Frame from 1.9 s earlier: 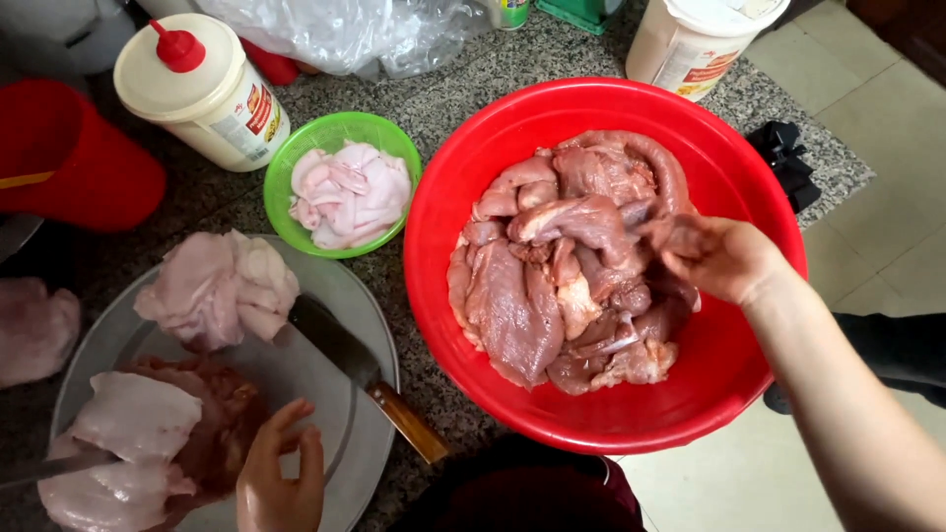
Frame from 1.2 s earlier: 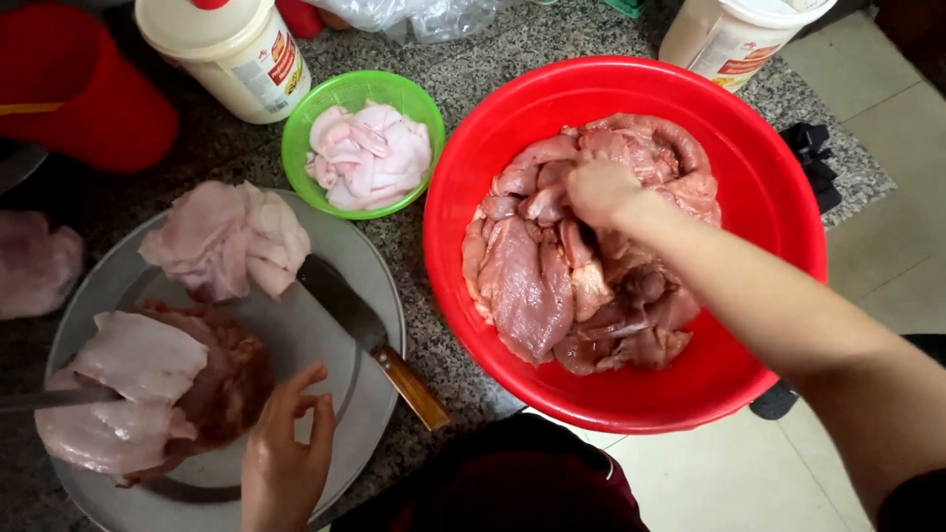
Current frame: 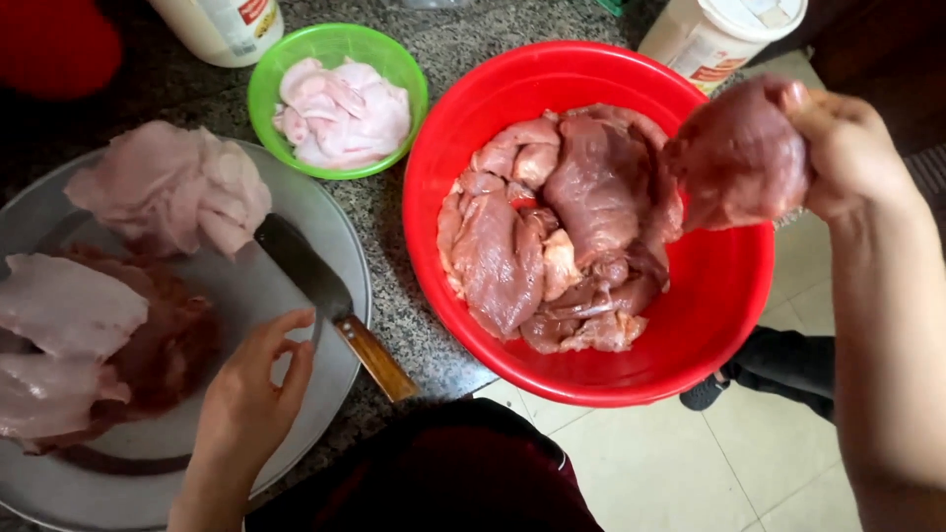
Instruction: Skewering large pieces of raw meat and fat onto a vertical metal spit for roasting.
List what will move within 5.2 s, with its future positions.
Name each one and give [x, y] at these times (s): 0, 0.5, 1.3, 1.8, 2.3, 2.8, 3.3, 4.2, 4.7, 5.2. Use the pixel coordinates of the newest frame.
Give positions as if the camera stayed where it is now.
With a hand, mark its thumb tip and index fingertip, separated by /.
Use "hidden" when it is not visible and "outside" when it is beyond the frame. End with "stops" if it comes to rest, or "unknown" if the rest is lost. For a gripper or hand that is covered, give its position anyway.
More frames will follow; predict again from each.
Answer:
broad slice of lean raw meat: [495, 263] [495, 263] [495, 263] [495, 263] [495, 263] [495, 263] [495, 263] [522, 175] [672, 205] [630, 239]
thick chunk of raw meat: [736, 155] [523, 178] stops
ragged slab of raw meat: [591, 307] [591, 307] [596, 251] [617, 174] [611, 199] [644, 201] [586, 178] stops
left hand: [306, 351]/[310, 317] [319, 351]/[324, 314] [291, 371]/[294, 339] [299, 352]/[301, 318] [297, 358]/[301, 328] [321, 338]/[327, 309] [307, 351]/[311, 325] [274, 388]/[272, 357] [304, 353]/[307, 328] [307, 367]/[310, 340]
right hand: [781, 92]/[777, 116] [595, 282]/[581, 268] [616, 227]/[620, 212] [669, 125]/[677, 132] [664, 165]/[667, 164] [693, 207]/[697, 201] [634, 258]/[622, 248] [543, 167]/[551, 176] [717, 184]/[710, 166] [652, 253]/[638, 183]

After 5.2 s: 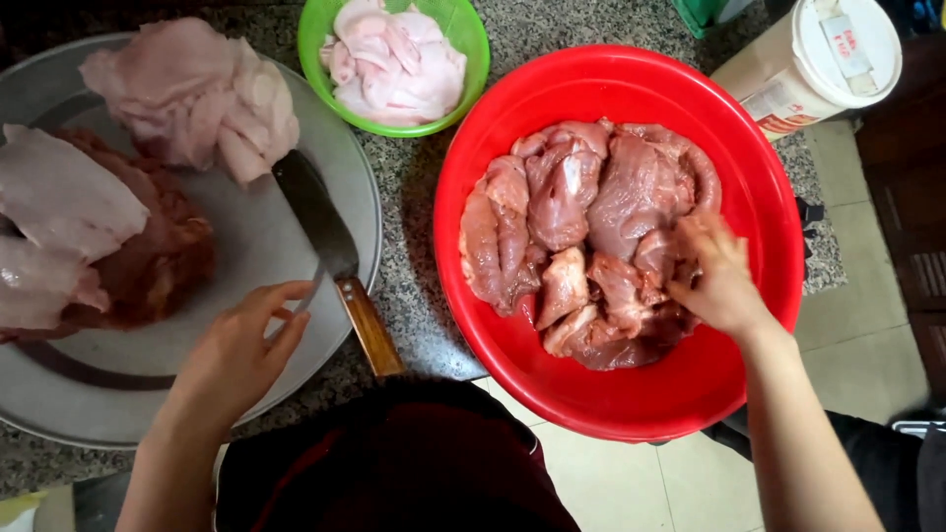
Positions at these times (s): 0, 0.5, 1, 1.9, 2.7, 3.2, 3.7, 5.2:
wooden-handled knife: [338, 263] [338, 263] [338, 263] [338, 263] [338, 263] [338, 263] [338, 263] [222, 191]
broad slice of lean raw meat: [658, 269] [681, 273] [678, 258] [701, 187] hidden hidden outside outside
left hand: [304, 319]/[313, 291] [277, 335]/[285, 307] [273, 338]/[282, 310] [287, 343]/[299, 312] [253, 349]/[252, 321] [173, 348]/[183, 317] unknown
right hand: [675, 289]/[681, 215] [678, 267]/[698, 254] [682, 260]/[687, 251] [803, 127]/[802, 130] [598, 164]/[608, 166] unknown

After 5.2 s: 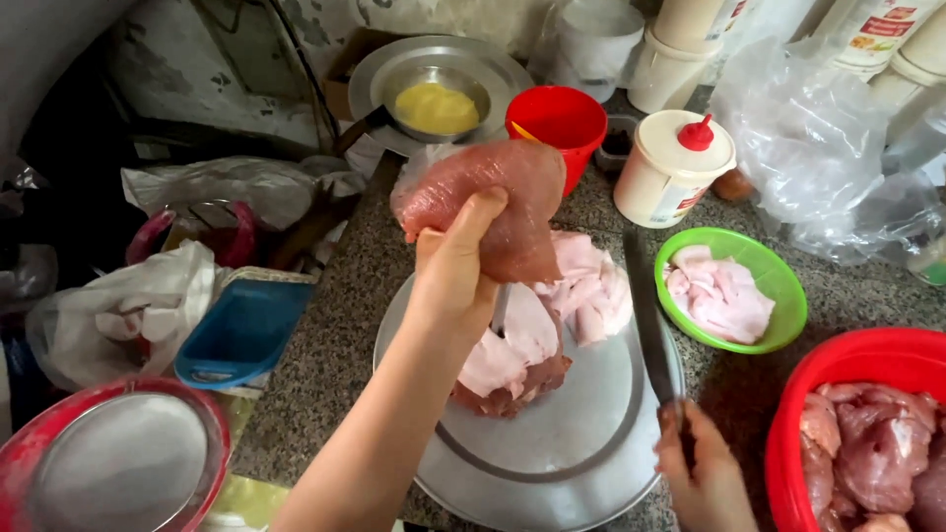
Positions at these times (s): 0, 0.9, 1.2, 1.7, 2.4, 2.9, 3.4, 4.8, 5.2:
wooden-handled knife: [659, 362] [524, 156] [654, 178] [658, 402] [666, 418] stops
broad slice of lean raw meat: [488, 199] [467, 198] [479, 201] [480, 264] [496, 293] [489, 325] [494, 333] [504, 336] [504, 336]
left hand: [497, 192]/[493, 187] [488, 201]/[485, 207] [489, 186]/[480, 177] [487, 239]/[495, 233] [491, 279]/[468, 265] [479, 336]/[450, 340] [485, 345]/[451, 354] [470, 417]/[478, 396] [634, 391]/[646, 374]
right hand: [668, 436]/[672, 406] [592, 278]/[587, 215] [656, 296]/[662, 244] [663, 453]/[668, 419] [540, 275]/[527, 274] [489, 282]/[502, 276] [564, 316]/[571, 293] [917, 505]/[892, 483] outside

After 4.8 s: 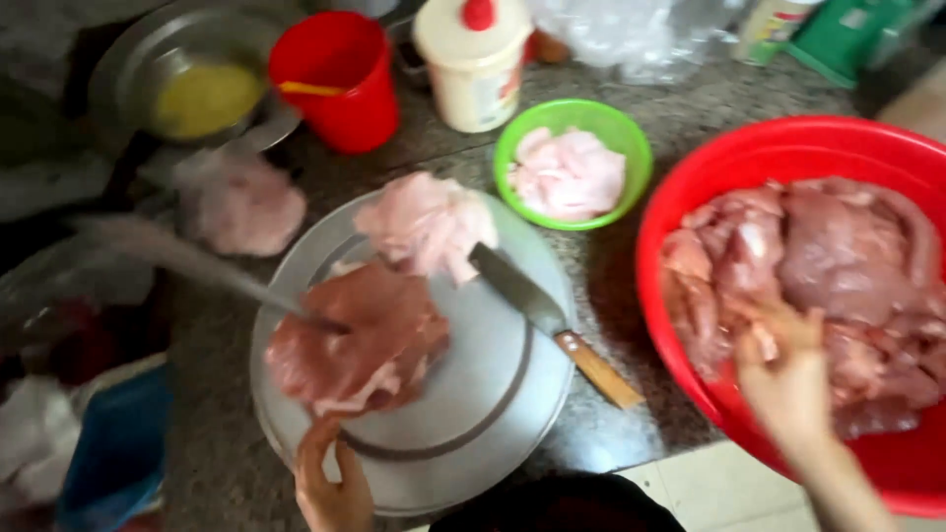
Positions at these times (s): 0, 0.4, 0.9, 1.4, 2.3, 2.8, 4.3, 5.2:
folded slice of raw meat: [692, 296] [692, 296] [677, 283] [724, 276] [847, 295] [866, 295] [821, 247] [821, 247]
left hand: [335, 443]/[332, 419] [467, 343]/[470, 321] [471, 358]/[468, 344] [504, 340]/[510, 326] [499, 363]/[511, 353] [509, 361]/[522, 350] [512, 353]/[521, 341] [395, 212]/[374, 219]
right hand: [741, 320]/[719, 309] [847, 348]/[826, 327] [686, 309]/[675, 279] [767, 283]/[749, 281] [918, 279]/[922, 271] [818, 299]/[830, 267] [873, 282]/[869, 282] [810, 284]/[797, 286]

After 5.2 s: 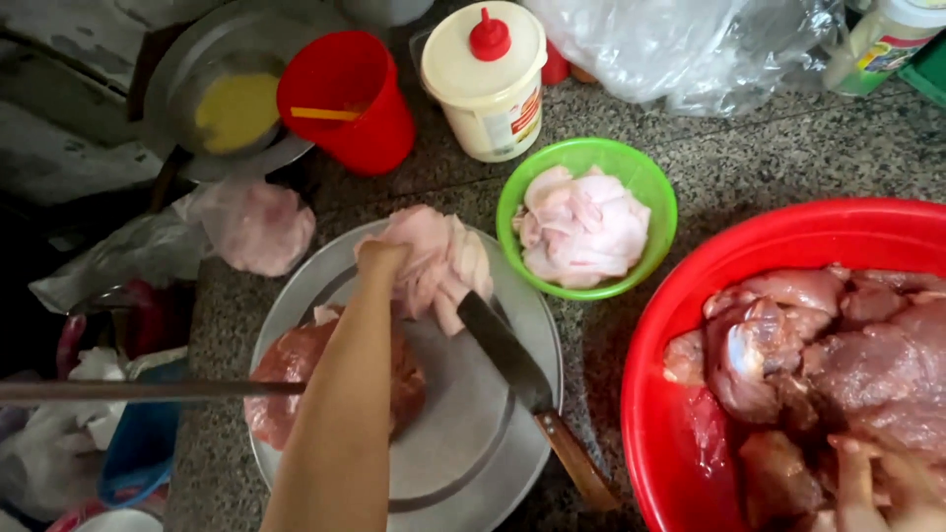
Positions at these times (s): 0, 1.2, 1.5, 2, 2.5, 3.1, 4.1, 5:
wooden-handled knife: [535, 396] [535, 396] [535, 396] [535, 396] [535, 396] [535, 396] [501, 370] outside
sheet of pale pork fat: [411, 248] [446, 254] [412, 401] [374, 507] outside outside outside outside
left hand: [403, 245]/[385, 247] [408, 237]/[414, 248] [382, 379]/[427, 375] [318, 526]/[342, 512] outside outside outside outside
right hand: [850, 440]/[834, 436] [739, 410]/[713, 403] [503, 411]/[431, 400] [376, 464]/[380, 465] [96, 508]/outside outside/[58, 311] [515, 441]/[515, 415] [24, 530]/outside

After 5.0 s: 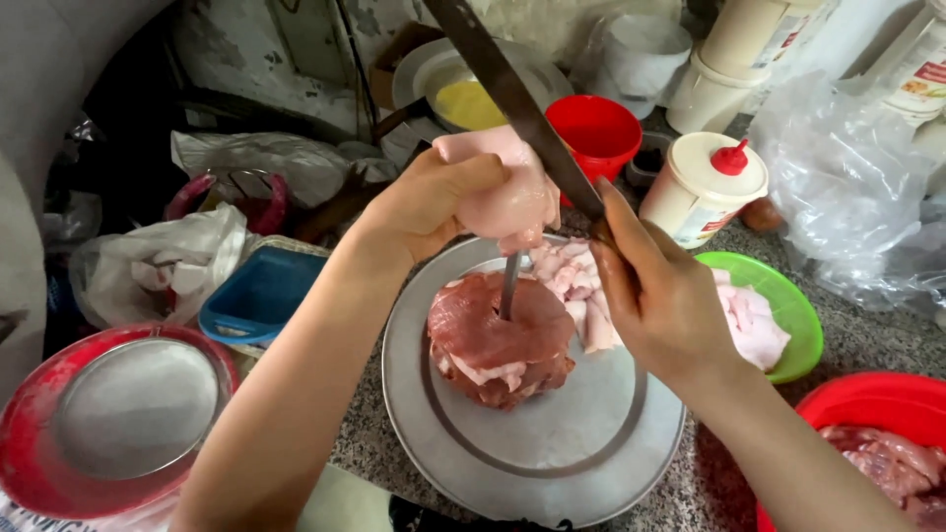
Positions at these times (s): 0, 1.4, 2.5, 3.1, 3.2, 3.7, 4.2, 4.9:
wooden-handled knife: [544, 145] [645, 421] stops
sheet of pale pork fat: [503, 185] [544, 230] [476, 290] [487, 304] [485, 311] [484, 314] [491, 308] [496, 308]
left hand: [507, 168]/[525, 169] [560, 217]/[534, 214] [463, 282]/[471, 280] [462, 296]/[462, 286] [457, 305]/[457, 296] [457, 313]/[459, 312] [459, 315]/[434, 301] [445, 304]/[445, 279]
right hand: [605, 254]/[607, 187] [581, 344]/[598, 306] [517, 303]/[521, 285] [582, 300]/[571, 303] [583, 300]/[575, 301] [509, 341]/[532, 333] [565, 282]/[566, 276] [582, 311]/[583, 296]

